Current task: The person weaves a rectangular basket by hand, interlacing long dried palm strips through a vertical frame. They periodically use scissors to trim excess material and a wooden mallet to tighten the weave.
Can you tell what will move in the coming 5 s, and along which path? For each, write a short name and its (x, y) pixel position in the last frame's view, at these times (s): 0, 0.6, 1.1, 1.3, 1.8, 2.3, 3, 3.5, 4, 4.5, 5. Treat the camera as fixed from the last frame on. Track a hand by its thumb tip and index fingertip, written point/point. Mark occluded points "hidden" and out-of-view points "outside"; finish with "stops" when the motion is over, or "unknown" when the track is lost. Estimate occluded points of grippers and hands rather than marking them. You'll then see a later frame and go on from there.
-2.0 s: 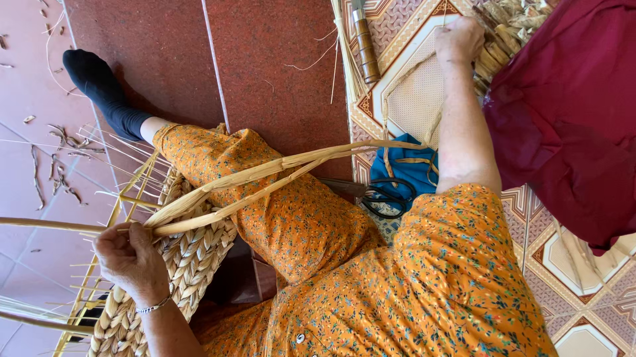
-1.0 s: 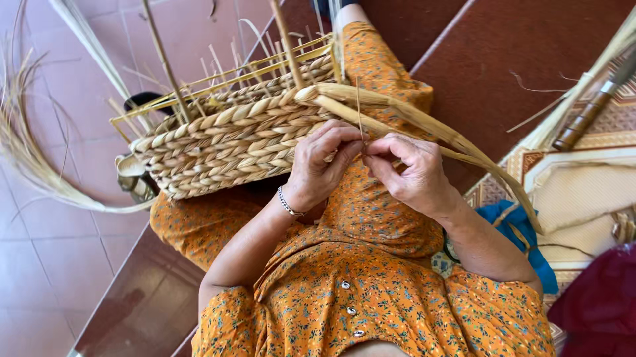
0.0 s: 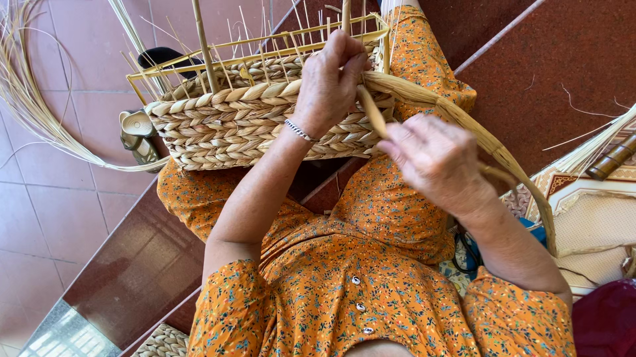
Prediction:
rectangular woven basket: (260, 109) (266, 110) (265, 105) (265, 106) (268, 104) (266, 108) (265, 109) (267, 106) (265, 108) (265, 102) (341, 89)
wide dried palm strip: (477, 129) (477, 129) (477, 129) (497, 153) (434, 105) (426, 111) (435, 119) (443, 113) (451, 100) (551, 56) (340, 58)
narrow dried palm strip: (383, 127) (417, 72) outside (400, 13) (381, 17) (408, 45) (467, 58) (520, 65) (504, 61) (564, 29) (368, 82)
left hand: (362, 51)/(357, 49) (379, 79)/(380, 58) (384, 65)/(383, 51) (381, 63)/(371, 43) (381, 84)/(378, 67) (343, 130)/(356, 105) (378, 77)/(377, 63) (408, 49)/(393, 60) (400, 57)/(385, 73) (399, 47)/(379, 73) (194, 79)/(207, 111)
right hand: (386, 141)/(393, 130) (430, 73)/(444, 71) (409, 68)/(418, 60) (390, 97)/(399, 93) (397, 46)/(403, 36) (433, 49)/(448, 38) (501, 32)/(469, 41) (534, 60)/(501, 61) (454, 103)/(464, 98) (429, 42)/(448, 48) (457, 31)/(477, 15)

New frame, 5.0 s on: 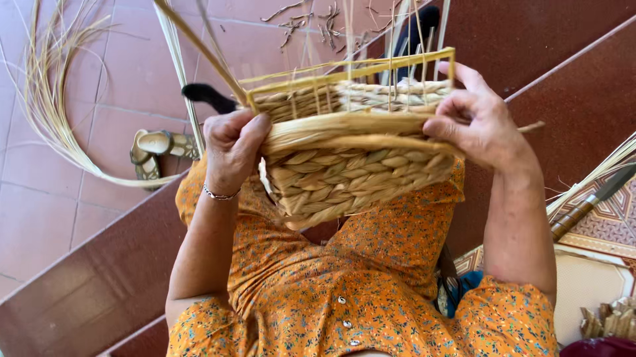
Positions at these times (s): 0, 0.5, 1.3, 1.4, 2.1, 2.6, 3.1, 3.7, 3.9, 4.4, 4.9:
rectangular woven basket: (356, 144) (327, 180) (320, 167) (322, 165) (314, 163) (302, 167) (297, 166) (315, 166) (317, 165) (309, 173) (308, 175)
wide dried palm strip: (358, 126) (332, 190) (332, 154) (336, 154) (270, 215) (273, 199) (280, 184) (289, 200) (288, 225) stops
narrow dried palm strip: (373, 144) (368, 221) hidden hidden hidden (268, 215) (274, 265) (274, 265) (274, 254) (264, 211) (345, 183)
left hand: (263, 118)/(262, 140) (248, 183)/(231, 179) (277, 185)/(269, 171) (283, 187)/(273, 171) (262, 180)/(264, 159) (282, 211)/(273, 184) (274, 197)/(263, 187) (286, 172)/(273, 163) (284, 176)/(263, 155) (285, 214)/(289, 184) (288, 199)/(284, 186)
right hand: (429, 125)/(441, 120) (396, 184)/(425, 177) (287, 184)/(290, 179) (291, 182)/(294, 179) (296, 231)/(295, 215) (265, 196)/(281, 195) (310, 174)/(317, 161) (308, 200)/(324, 187) (293, 238)/(307, 203) (310, 198)/(299, 191) (333, 195)/(348, 178)

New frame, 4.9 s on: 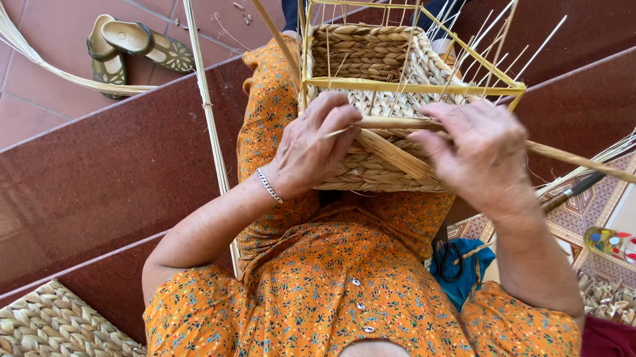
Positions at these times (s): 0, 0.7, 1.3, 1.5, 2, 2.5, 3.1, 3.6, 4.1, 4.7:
wide dried palm strip: (397, 159) (401, 170) (427, 165) (440, 151) (431, 154) (484, 153) (475, 156) stops
narrow dried palm strip: (437, 125) (487, 198) (487, 198) (487, 198) (487, 198) (487, 198) (411, 182) (388, 191) (387, 192) (402, 154)
left hand: (353, 132)/(358, 116) (357, 119)/(366, 89) (357, 155)/(386, 117) (377, 167)/(378, 140) (372, 146)/(399, 114) (356, 156)/(365, 145) (366, 111)/(358, 105) (365, 149)/(375, 139) (339, 10)/(345, 19) (384, 132)/(387, 137)
right hand: (408, 137)/(427, 122) (387, 175)/(413, 145) (419, 181)/(434, 160) (426, 150)/(435, 142) (442, 146)/(436, 158) (384, 133)/(410, 130) (429, 210)/(442, 197) (396, 155)/(401, 147) (378, 157)/(390, 145) (373, 165)/(392, 153)

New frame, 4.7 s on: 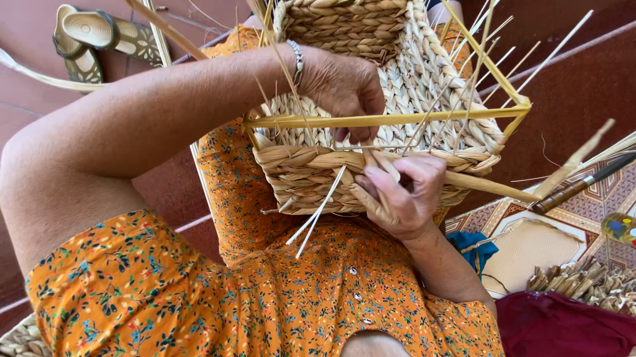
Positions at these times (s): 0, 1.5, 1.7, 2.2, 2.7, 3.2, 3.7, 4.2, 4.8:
rectangular woven basket: (373, 109) (366, 117) (360, 113) (366, 125) (366, 117) (374, 109) (342, 147) (327, 129) (360, 155)
wide dried palm strip: (482, 184) (454, 164) (434, 175) (434, 175) (434, 175) (434, 175) (353, 191) (359, 180) (359, 180)
narrow dried palm strip: (383, 169) hidden hidden (360, 148) (449, 153) (460, 152) (420, 191) stops
left hand: (365, 139)/(371, 141) (394, 144)/(407, 138) (359, 23)/(357, 14) (271, 147)/(236, 114) (294, 109)/(271, 74) (355, 97)/(361, 37) (277, 123)/(262, 94) (246, 124)/(233, 99) (318, 170)/(327, 165)
right hand: (352, 180)/(369, 172) (462, 151)/(461, 138) (448, 199)/(447, 191) (344, 82)/(328, 74) (485, 135)/(513, 138) (480, 147)/(482, 150) (414, 243)/(397, 247) (543, 294)/(549, 296) (564, 263)/(569, 264)

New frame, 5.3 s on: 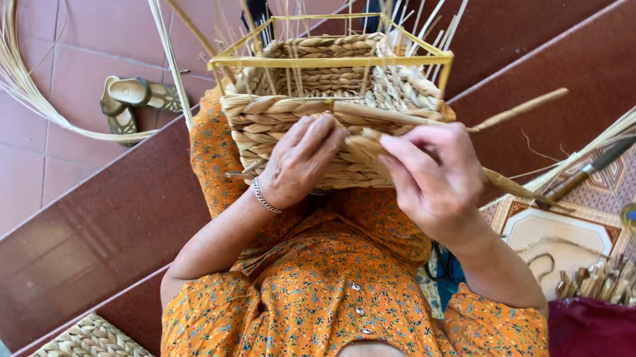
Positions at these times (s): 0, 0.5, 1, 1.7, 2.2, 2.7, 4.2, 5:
wide dried palm strip: (492, 178) (492, 178) (410, 118) (409, 107) (400, 122) (446, 132) hidden (426, 175)
narrow dried palm strip: (487, 123) (487, 123) (487, 123) (487, 123) (487, 123) (415, 157) (364, 35) (402, 39)
dried palm strip: (373, 144) (357, 167) (378, 167) (410, 166) (399, 183) (399, 183) (401, 132) (427, 111)
left hand: (330, 155)/(345, 126) (341, 145)/(350, 114) (354, 109)/(374, 72) (352, 135)/(362, 114) (373, 94)/(368, 81) (390, 94)/(379, 86) (382, 113)/(381, 103) (385, 135)/(385, 104)
right hand: (384, 154)/(389, 142) (368, 121)/(366, 110) (434, 122)/(450, 107) (390, 120)/(419, 99) (398, 137)/(416, 135) (405, 173)/(418, 148) (405, 152)/(400, 106) (447, 106)/(459, 94)

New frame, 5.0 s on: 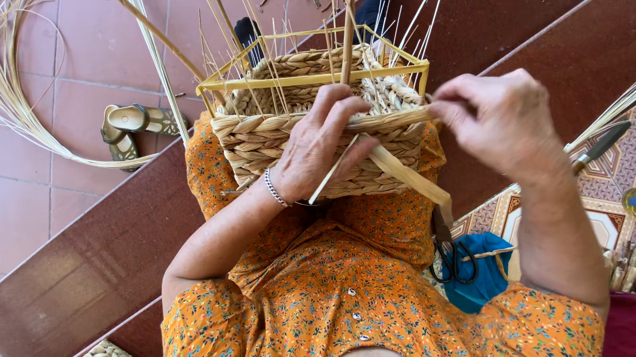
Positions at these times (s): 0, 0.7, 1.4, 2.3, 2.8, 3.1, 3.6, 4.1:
wide dried palm strip: (409, 177) (397, 171) (431, 132) (434, 142) (490, 151) (472, 138) stops
dried palm strip: (402, 117) (404, 142) (431, 165) (431, 165) (451, 163) (500, 88) (453, 39) (465, 56)
left hand: (368, 141)/(365, 113) (371, 113)/(355, 72) (379, 161)/(384, 135) (387, 117)/(382, 104) (390, 122)/(401, 96) (414, 121)/(417, 80) (420, 121)/(413, 89) (414, 126)/(412, 96)
right hand: (425, 110)/(436, 97) (403, 159)/(417, 139) (442, 134)/(452, 118) (415, 129)/(428, 129) (464, 187)/(467, 161) (551, 113)/(579, 88) (433, 84)/(444, 71) (427, 84)/(445, 84)

